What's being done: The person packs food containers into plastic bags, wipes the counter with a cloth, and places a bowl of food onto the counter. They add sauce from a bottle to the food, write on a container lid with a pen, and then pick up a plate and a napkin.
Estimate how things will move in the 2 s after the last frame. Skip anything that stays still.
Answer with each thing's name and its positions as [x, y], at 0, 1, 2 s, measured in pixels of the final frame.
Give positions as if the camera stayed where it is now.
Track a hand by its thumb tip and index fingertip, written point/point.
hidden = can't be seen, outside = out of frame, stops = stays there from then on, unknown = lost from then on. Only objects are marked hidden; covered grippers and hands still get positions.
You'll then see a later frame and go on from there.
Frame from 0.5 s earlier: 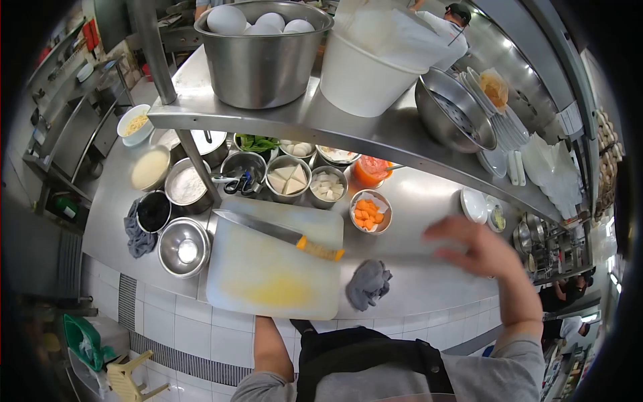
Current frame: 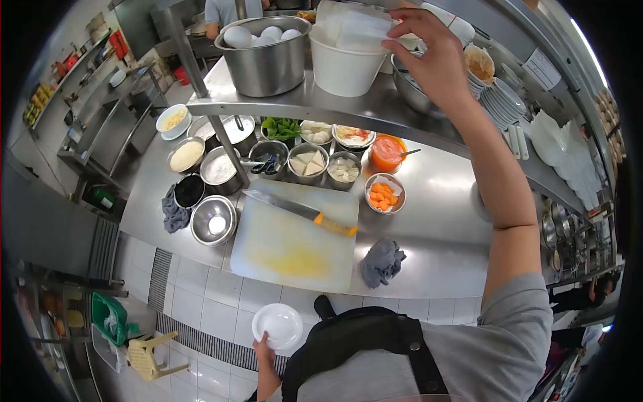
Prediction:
small white plate: [277, 327] [256, 320] [435, 293]
white paper napkin: [362, 28] [363, 34] [486, 305]
left hand: [266, 332]/[263, 329] [244, 331]/[241, 323] [426, 290]/[422, 281]
right hand: [390, 43]/[393, 28] [388, 56]/[391, 42] [501, 297]/[498, 295]

